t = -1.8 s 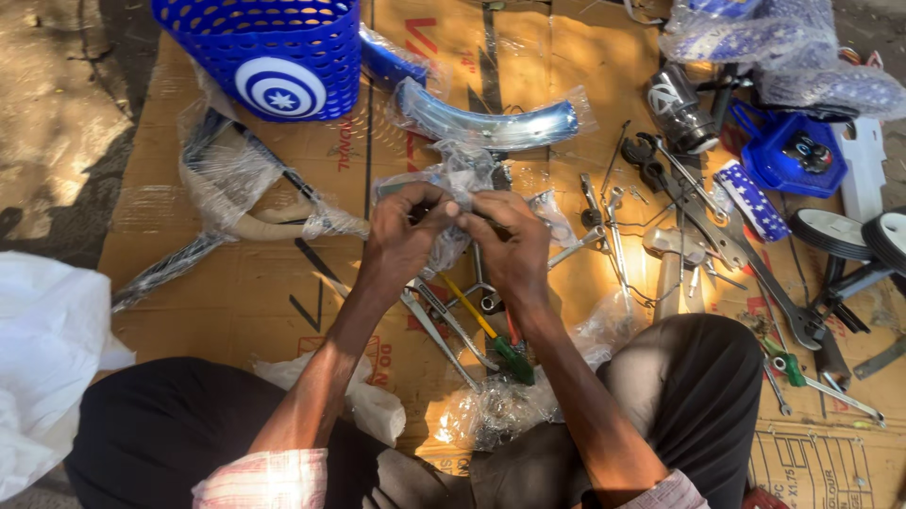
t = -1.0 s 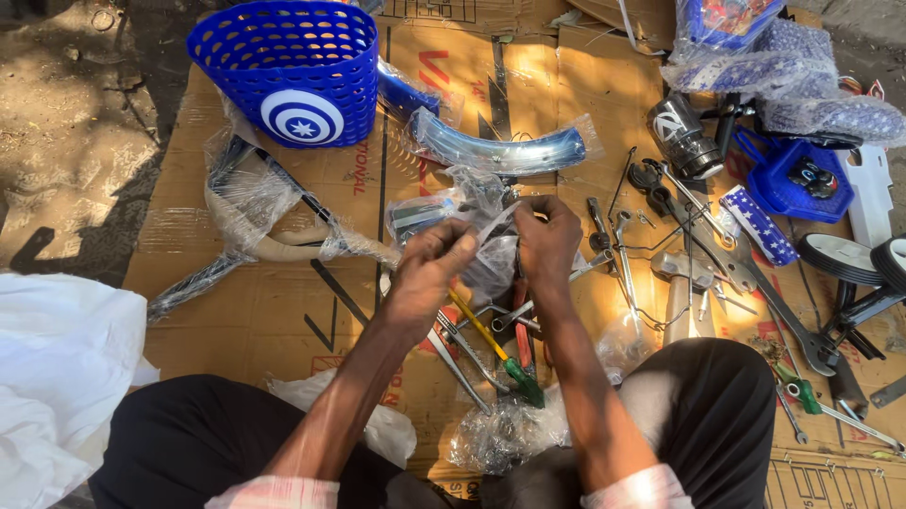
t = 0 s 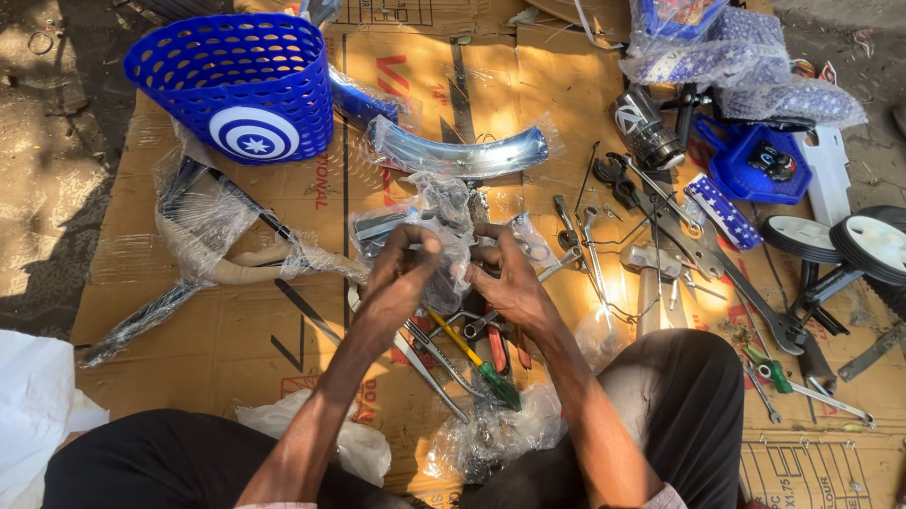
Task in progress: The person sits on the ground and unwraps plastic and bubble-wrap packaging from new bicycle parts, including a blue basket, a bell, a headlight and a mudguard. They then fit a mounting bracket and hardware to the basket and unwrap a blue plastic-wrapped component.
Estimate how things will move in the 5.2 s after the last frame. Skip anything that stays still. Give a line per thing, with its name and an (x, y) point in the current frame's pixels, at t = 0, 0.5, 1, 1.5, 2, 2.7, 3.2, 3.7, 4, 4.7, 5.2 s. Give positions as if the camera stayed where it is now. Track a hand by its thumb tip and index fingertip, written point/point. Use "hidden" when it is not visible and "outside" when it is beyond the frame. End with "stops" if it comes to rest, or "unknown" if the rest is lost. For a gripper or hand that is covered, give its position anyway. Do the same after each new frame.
shiny blue-silver wrapped mudguard: (460, 157) (460, 157) (460, 157) (460, 157) (460, 157) (490, 152) (471, 166) (306, 199) (303, 204) (274, 173) (270, 173)
black bicycle pedal: (447, 269) (458, 247) (499, 259) (645, 81) (578, 89) (587, 108) stops
translucent white plastic bag: (447, 259) (458, 240) (363, 218) (425, 233) (375, 236) (411, 293) (363, 277) (366, 282) (400, 337) (371, 320) (388, 326)
small clear hardware bag: (531, 240) (531, 240) (531, 240) (531, 240) (531, 240) (531, 240) (531, 240) (531, 240) (502, 237) (494, 236) (495, 241)
left hand: (435, 250)/(431, 249) (418, 242)/(428, 242) (331, 204)/(338, 235) (383, 198)/(385, 221) (366, 207)/(362, 209) (412, 256)/(410, 236) (334, 207)/(334, 216) (332, 202)/(335, 221) (429, 259)/(416, 270) (385, 240)/(384, 229) (411, 251)/(403, 257)
right hand: (461, 267)/(475, 236) (479, 266)/(506, 205) (509, 263)/(503, 234) (624, 90)/(657, 58) (560, 90)/(578, 82) (583, 176)/(582, 169) (555, 234)/(563, 232) (466, 282)/(484, 240) (508, 262)/(503, 254) (504, 212)/(504, 210) (487, 293)/(483, 238)

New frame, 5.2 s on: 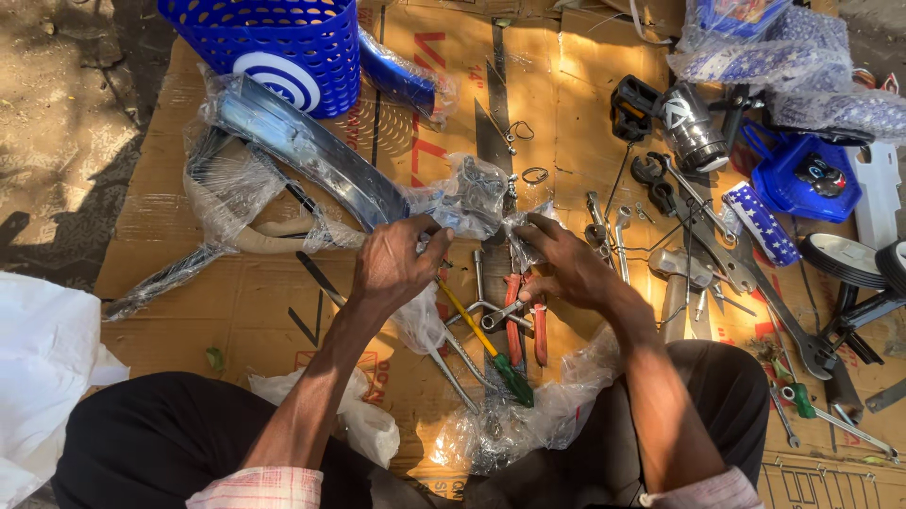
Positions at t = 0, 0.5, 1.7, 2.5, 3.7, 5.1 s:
shiny blue-silver wrapped mudguard: (314, 148) (318, 156) (299, 110) (291, 120) stops
translucent white plastic bag: (419, 314) (434, 343) (428, 235) (430, 264) (453, 310) (400, 408)
small clear hardware bag: (529, 238) (521, 260) (477, 275) (477, 275) (477, 275) (495, 309)
dark part wrapped in clear plastic: (477, 192) (477, 192) (477, 192) (477, 192) (431, 214) (425, 217)
left hand: (449, 239)/(439, 245) (476, 276)/(445, 245) (388, 174)/(390, 180) (396, 193)/(391, 183) (432, 236)/(411, 224) (463, 362)/(438, 341)
right hand: (521, 289)/(521, 232) (540, 228)/(532, 228) (557, 151)/(560, 147) (579, 200)/(578, 200) (845, 502)/(858, 501) (497, 286)/(499, 265)

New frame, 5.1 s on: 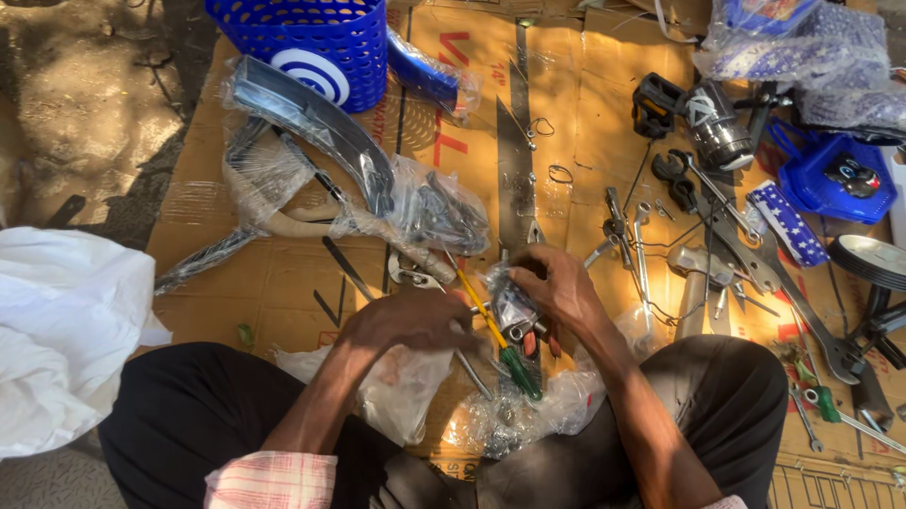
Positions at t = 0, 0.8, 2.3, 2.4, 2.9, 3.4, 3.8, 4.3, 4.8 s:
small clear hardware bag: (512, 300) (511, 297) (490, 261) (489, 260) (489, 250) (484, 251) (518, 240) (495, 233) (515, 227)
left hand: (479, 342)/(455, 324) (483, 270)/(485, 274) (500, 235)/(492, 244) (502, 230)/(497, 240) (488, 222)/(486, 231) (500, 230)/(495, 248) (512, 247)/(508, 261) (495, 221)/(472, 235) (463, 203)/(466, 202)
right hand: (513, 271)/(516, 252) (520, 272)/(518, 257) (504, 239)/(506, 240) (505, 234)/(507, 236) (504, 235)/(500, 234) (493, 240)/(493, 238) (531, 224)/(534, 228) (524, 227)/(526, 228) (557, 231)/(555, 231)

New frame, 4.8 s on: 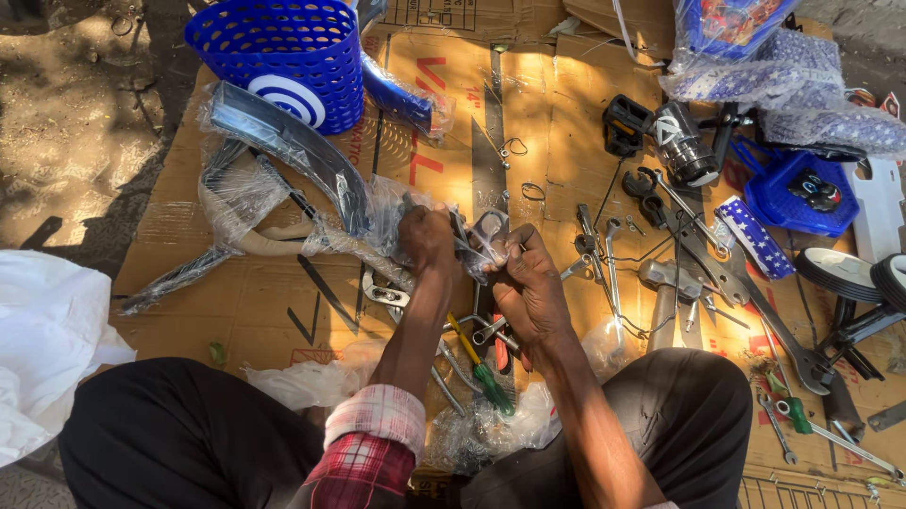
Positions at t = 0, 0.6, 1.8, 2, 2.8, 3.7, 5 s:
small clear hardware bag: (484, 243) (476, 236) (494, 244) (488, 226) (507, 203) (489, 234) hidden
black mounting bracket: hidden hidden (480, 245) (482, 221) hidden hidden (464, 177)
left hand: (429, 219)/(431, 218) (474, 217)/(465, 231) (453, 214)/(454, 225) (469, 194)/(478, 203) (489, 209)/(477, 192) (414, 179)/(418, 171) (342, 54)/(327, 39)
right hand: (509, 245)/(509, 245) (487, 245)/(492, 241) (529, 230)/(530, 220) (510, 220)/(507, 205) (515, 169)/(517, 166) (519, 205)/(522, 199) (358, 364)/(336, 342)

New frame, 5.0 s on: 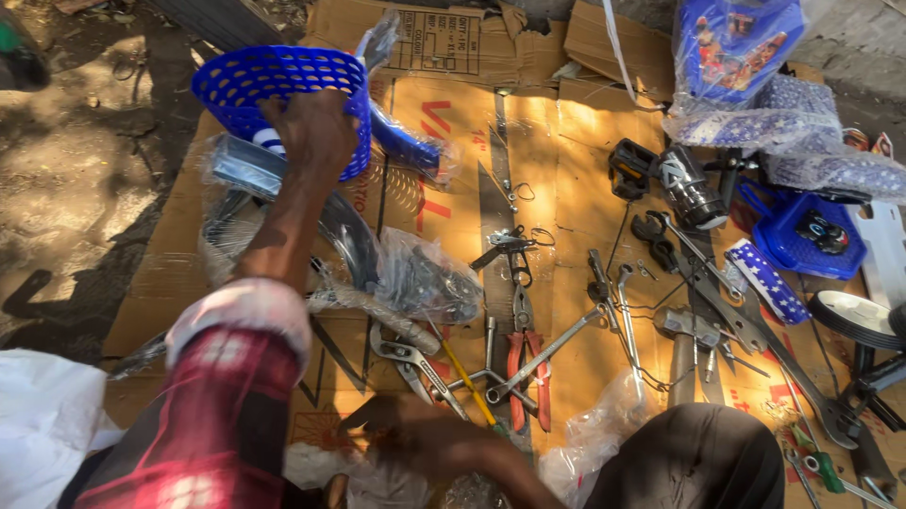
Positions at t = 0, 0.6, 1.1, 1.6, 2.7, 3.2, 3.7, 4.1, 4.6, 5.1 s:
blue perforated plastic basket: (283, 110) (410, 267) (392, 307) (406, 312) (428, 281) stops
small silver plate with bolts: (505, 236) (505, 236) (499, 241) (518, 261) (554, 330) (542, 329) (523, 327) (525, 335) hidden hidden
left hand: (360, 113)/(345, 98) (331, 338)/(355, 319) (336, 292)/(337, 255) (357, 232)/(356, 248) (543, 343)/(547, 321) (532, 338)/(535, 315) (518, 319)/(519, 323) (512, 312)/(505, 323) (352, 243)/(367, 251) (381, 255)/(401, 249)
right hand: (378, 453)/(352, 426) (549, 240)/(545, 228) (499, 243)/(495, 230) (532, 253)/(537, 247) (559, 324)/(550, 311) (557, 319)/(546, 329) (532, 325)/(521, 302) (530, 338)/(514, 316) (491, 324)/(514, 260) (425, 360)/(456, 259)

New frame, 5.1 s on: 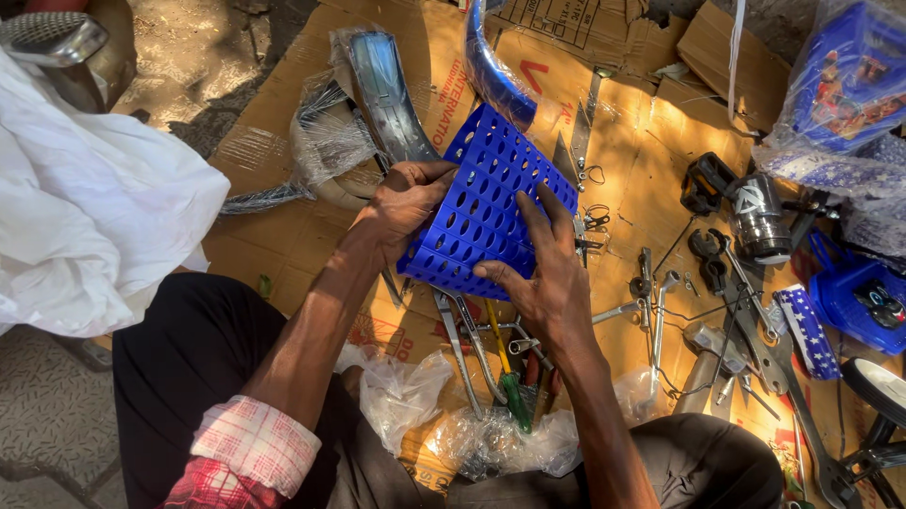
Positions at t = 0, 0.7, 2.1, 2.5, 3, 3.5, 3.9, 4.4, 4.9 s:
blue perforated plastic basket: (491, 209) (489, 206) (489, 204) (489, 204) (468, 191) (480, 209) (482, 213) (473, 205) (477, 189)
small silver plate with bolts: hidden hidden (481, 158) (479, 157) (456, 140) (501, 153) (500, 159) (484, 151) (487, 141)
left hand: (458, 173)/(475, 175) (469, 165)/(480, 167) (462, 145)/(486, 159) (470, 167)/(485, 164) (456, 143)/(472, 142) (489, 149)/(501, 152) (493, 155)/(502, 163) (472, 148)/(484, 151) (476, 131)/(482, 140)
right hand: (472, 274)/(525, 195) (471, 270)/(523, 195) (472, 273)/(523, 198) (470, 273)/(521, 197) (612, 244)/(617, 241) (579, 261)/(588, 258) (577, 263)/(585, 258) (575, 265)/(585, 256) (625, 232)/(627, 247)

